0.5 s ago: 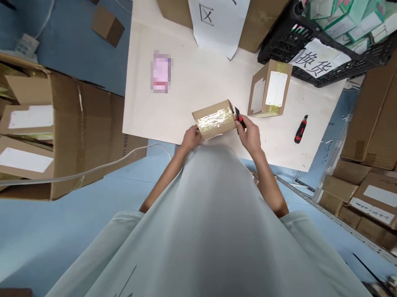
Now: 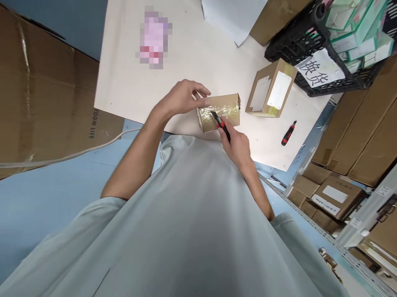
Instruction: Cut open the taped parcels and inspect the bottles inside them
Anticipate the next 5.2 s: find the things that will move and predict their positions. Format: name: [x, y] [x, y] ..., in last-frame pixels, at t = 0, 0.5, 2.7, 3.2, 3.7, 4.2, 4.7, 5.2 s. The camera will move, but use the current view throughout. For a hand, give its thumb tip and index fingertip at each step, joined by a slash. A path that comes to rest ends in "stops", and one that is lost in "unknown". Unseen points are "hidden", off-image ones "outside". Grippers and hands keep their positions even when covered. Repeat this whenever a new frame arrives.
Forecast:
red and black utility knife: [223, 126] [208, 126] hidden hidden hidden [210, 136] [208, 135] [201, 134]
left hand: [208, 104]/[208, 96] [209, 106]/[207, 100] stops
right hand: [220, 131]/[221, 116] [206, 131]/[209, 118] unknown

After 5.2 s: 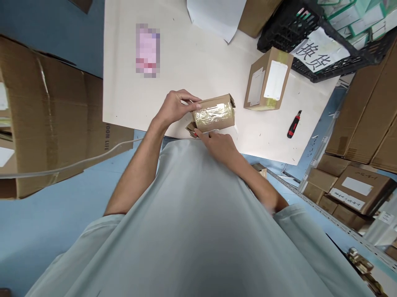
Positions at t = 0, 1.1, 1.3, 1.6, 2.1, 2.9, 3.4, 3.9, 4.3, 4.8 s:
long taped cardboard parcel: [213, 114] [220, 107] [220, 108] [208, 111] [218, 112] [228, 114] [229, 113] [221, 116] [223, 117] [225, 118]
red and black utility knife: [198, 134] [226, 106] [234, 110] [238, 114] [247, 123] [250, 126] [250, 135] [247, 134] [244, 137] hidden
left hand: [203, 107]/[201, 103] [203, 107]/[201, 113] [200, 105]/[197, 109] [184, 106]/[183, 104] [203, 110]/[204, 105] [244, 135]/[242, 117] [247, 127]/[247, 116] [235, 130]/[235, 120] [236, 129]/[237, 121] [239, 133]/[240, 123]
right hand: [210, 141]/[197, 130] [219, 112]/[226, 96] [227, 111]/[232, 98] [229, 114]/[232, 125] [239, 118]/[242, 128] [247, 124]/[243, 126] [246, 138]/[250, 125] [244, 138]/[246, 124] stops

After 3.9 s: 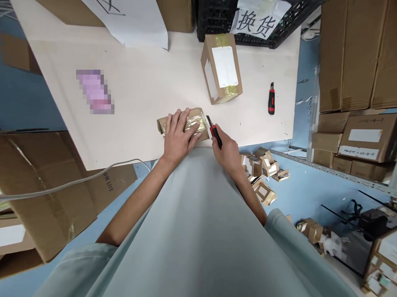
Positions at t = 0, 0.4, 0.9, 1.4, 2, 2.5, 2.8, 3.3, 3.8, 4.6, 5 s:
long taped cardboard parcel: [182, 125] [185, 125] [189, 125] [191, 126] [187, 126] [166, 131] [171, 127] [183, 127] [185, 127] [190, 123] [189, 121]
red and black utility knife: [215, 133] [215, 136] hidden hidden [219, 148] [198, 135] [186, 142] [212, 131] [209, 135] [199, 145] [199, 145]
left hand: [202, 133]/[200, 123] [203, 132]/[202, 123] [210, 134]/[208, 122] [208, 133]/[209, 124] [201, 132]/[203, 124] [155, 146]/[154, 133] [153, 144]/[148, 132] [165, 130]/[159, 116] [173, 138]/[161, 123] [174, 132]/[168, 123] [173, 136]/[176, 129]
right hand: [214, 138]/[212, 123] [213, 140]/[210, 125] [214, 138]/[213, 123] [216, 139]/[217, 125] [217, 138]/[217, 125] [203, 120]/[205, 125] [202, 125]/[203, 128] [222, 129]/[224, 124] [209, 119]/[208, 110] [175, 111]/[173, 108] [189, 107]/[187, 95]

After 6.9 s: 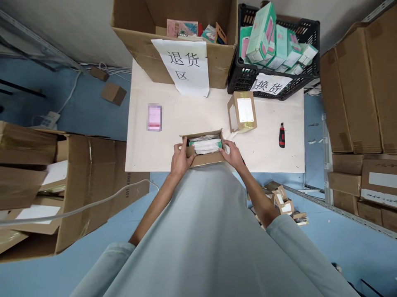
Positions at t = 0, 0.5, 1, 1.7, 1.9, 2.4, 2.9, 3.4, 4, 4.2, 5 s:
white plastic packing piece: [206, 146] [206, 146] [206, 146] [206, 146] [206, 146] [206, 146] [199, 144] [201, 140] [202, 124] [204, 107] [204, 106]
green and pink product box: [211, 147] [211, 147] [211, 147] [211, 147] [211, 147] [211, 147] [211, 147] [211, 147] [211, 147] [211, 147] [199, 144]
left hand: [195, 154]/[186, 138] [199, 156]/[190, 128] [191, 157]/[193, 131] [193, 153]/[188, 130] [192, 151]/[186, 128] [178, 152]/[177, 134] [195, 151]/[197, 138] [197, 148]/[201, 148] [196, 126]/[203, 124] [198, 110]/[203, 108] [197, 150]/[200, 150]
right hand: [220, 148]/[221, 145] [230, 150]/[228, 149] [222, 145]/[218, 138] [210, 152]/[212, 139] [210, 153]/[212, 139] [213, 152]/[213, 140] [212, 151]/[209, 139] [209, 145]/[206, 147] [212, 125]/[209, 126] [211, 108]/[208, 109] [210, 149]/[208, 147]

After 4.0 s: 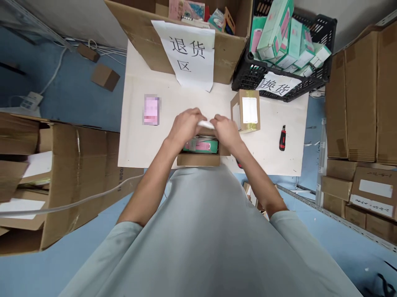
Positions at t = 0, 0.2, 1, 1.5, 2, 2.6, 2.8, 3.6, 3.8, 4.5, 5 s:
white plastic packing piece: [206, 125] [208, 106] [207, 102] stops
green and pink product box: [201, 146] [201, 146] [200, 145] [202, 147] [201, 146] [202, 146] [205, 145] [204, 133] [201, 134] [176, 133] [177, 139]
left hand: [198, 125]/[205, 123] [200, 107]/[206, 105] [197, 149]/[200, 149] [197, 149]/[200, 149] [194, 149]/[198, 146] [196, 148]/[200, 141] [195, 150]/[198, 140] [208, 139]/[199, 132] [193, 131]/[190, 132] [179, 125]/[175, 117] [171, 129]/[181, 127]
right hand: [215, 125]/[211, 126] [214, 107]/[212, 107] [211, 149]/[208, 147] [207, 152]/[206, 149] [206, 151]/[202, 143] [206, 153]/[203, 145] [210, 151]/[208, 143] [201, 151]/[212, 129] [205, 153]/[209, 132] [182, 157]/[201, 139] [180, 154]/[188, 144]

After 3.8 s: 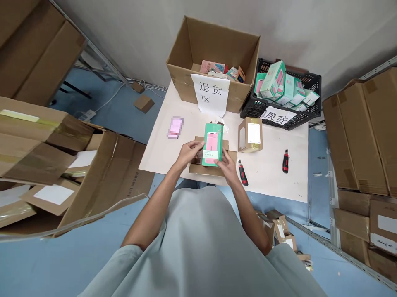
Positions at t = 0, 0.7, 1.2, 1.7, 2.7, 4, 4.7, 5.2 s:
green and pink product box: [213, 144] [195, 142] [196, 146] [197, 146] [245, 161] [252, 162] [250, 169] [252, 169]
light green bottle: hidden hidden hidden hidden hidden hidden [237, 130] [235, 146]
left hand: [207, 142]/[204, 144] [197, 136]/[194, 132] [191, 139]/[197, 139] [200, 145]/[200, 141] [249, 141]/[248, 131] [251, 142]/[252, 138] [236, 111]/[230, 110] [238, 126]/[232, 129]
right hand: [213, 159]/[219, 145] [196, 161]/[212, 149] [194, 157]/[201, 152] [205, 160]/[212, 157] [240, 173]/[239, 164] [254, 177]/[245, 166] [251, 171]/[260, 168] [234, 159]/[241, 151]

